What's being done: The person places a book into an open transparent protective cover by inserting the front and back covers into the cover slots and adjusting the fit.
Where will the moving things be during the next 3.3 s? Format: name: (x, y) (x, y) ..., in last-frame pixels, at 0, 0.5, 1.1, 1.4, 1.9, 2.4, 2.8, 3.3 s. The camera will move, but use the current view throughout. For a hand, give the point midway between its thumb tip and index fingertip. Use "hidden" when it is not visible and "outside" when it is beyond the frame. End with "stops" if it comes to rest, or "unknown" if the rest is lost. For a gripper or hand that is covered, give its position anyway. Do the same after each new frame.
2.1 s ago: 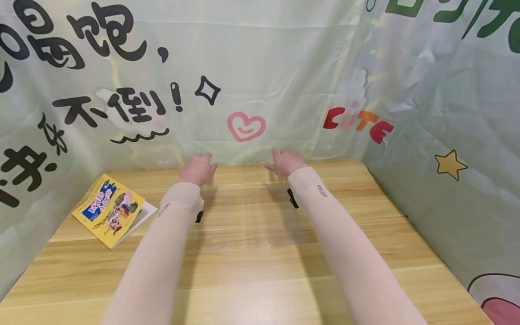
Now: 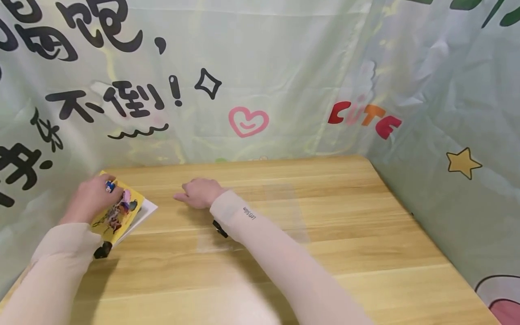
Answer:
yellow paperback book: (119, 212) (118, 209) (120, 211) (121, 212) (126, 217) (128, 222) (129, 225) (130, 226)
left hand: (117, 186) (106, 207) (105, 215) (106, 217) (112, 221) (113, 225) (113, 227) (109, 225)
right hand: (180, 192) (163, 206) (157, 218) (158, 219) (157, 218) (155, 225) (154, 230) (153, 232)

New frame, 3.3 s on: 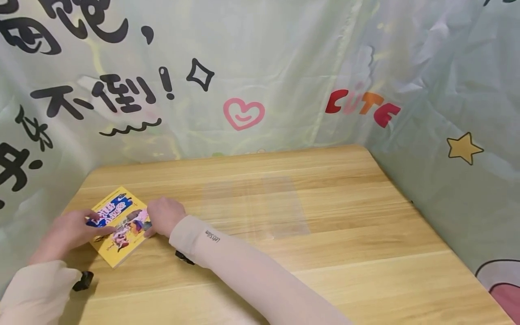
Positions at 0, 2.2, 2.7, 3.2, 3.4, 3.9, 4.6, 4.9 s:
yellow paperback book: (118, 226) (115, 229) (112, 223) (112, 215) (114, 211) (113, 204) (133, 194) (144, 190)
left hand: (104, 225) (84, 221) unknown
right hand: (150, 230) (148, 239) (150, 240) (155, 225) (157, 223) (159, 216) (178, 205) (189, 202)

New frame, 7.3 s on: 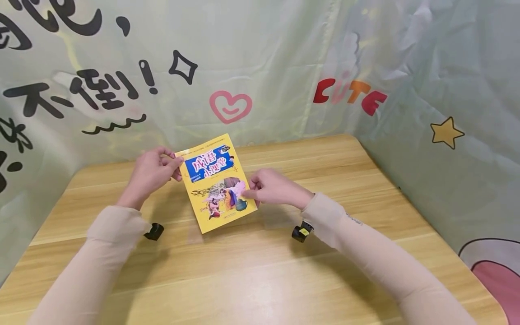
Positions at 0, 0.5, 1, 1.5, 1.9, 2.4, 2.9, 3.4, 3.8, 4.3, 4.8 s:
yellow paperback book: (216, 182) (231, 182) (246, 182) (257, 185) (265, 186) (270, 189) (271, 196) stops
left hand: (183, 160) (199, 158) (216, 159) (229, 161) (238, 163) (244, 166) (247, 176) (247, 178) (247, 179) (246, 176) (246, 175)
right hand: (252, 198) (266, 198) (280, 198) (291, 199) (298, 201) (301, 204) (301, 209) stops

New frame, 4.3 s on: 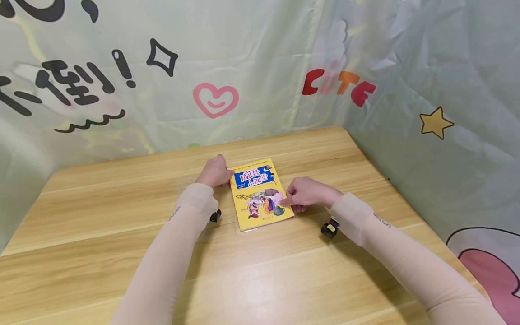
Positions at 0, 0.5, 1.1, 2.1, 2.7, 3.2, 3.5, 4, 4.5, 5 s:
left hand: (234, 172) (234, 171) (238, 174) (244, 198) (245, 210) (248, 218) (248, 222) (248, 222) (228, 206) (213, 200)
right hand: (291, 206) (291, 207) (292, 207) (292, 206) (290, 199) (288, 190) (285, 187) (282, 183) (274, 175) (259, 170)

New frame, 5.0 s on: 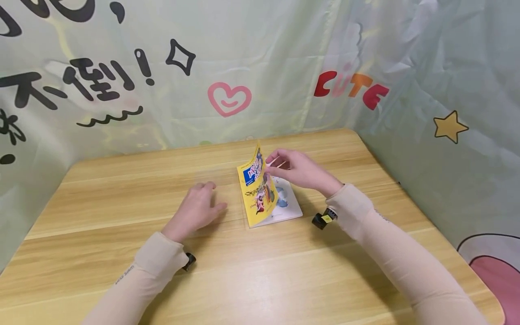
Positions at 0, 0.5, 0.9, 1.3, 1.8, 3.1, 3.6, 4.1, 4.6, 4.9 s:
transparent plastic book cover: (232, 195) (232, 195) (232, 195) (232, 195) (223, 198) (221, 198) (220, 197) stops
left hand: (224, 196) (221, 210) (220, 210) (217, 208) (216, 209) (217, 201) (221, 197) (220, 197) (219, 194) (217, 199)
right hand: (270, 169) (247, 165) (237, 172) (233, 177) (234, 181) (238, 185) (236, 188) (234, 191) stops

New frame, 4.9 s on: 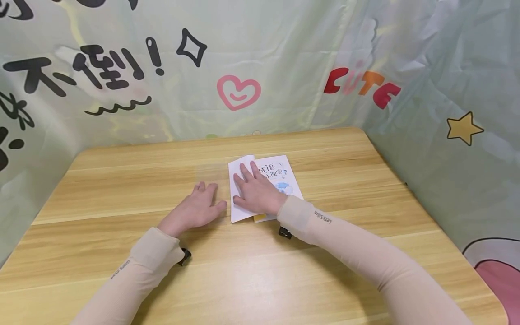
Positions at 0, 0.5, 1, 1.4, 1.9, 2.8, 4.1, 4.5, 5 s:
yellow paperback book: (265, 189) (263, 188) (261, 188) (258, 189) (256, 189) (254, 189) (252, 189) stops
transparent plastic book cover: (224, 191) (222, 190) (216, 184) (212, 181) (208, 180) (206, 179) (205, 179) stops
left hand: (224, 194) (224, 195) (226, 199) (224, 199) (219, 200) (215, 206) (216, 206) (220, 205) (220, 205)
right hand: (237, 186) (234, 186) (232, 181) (236, 175) (247, 183) (250, 189) (248, 192) unknown

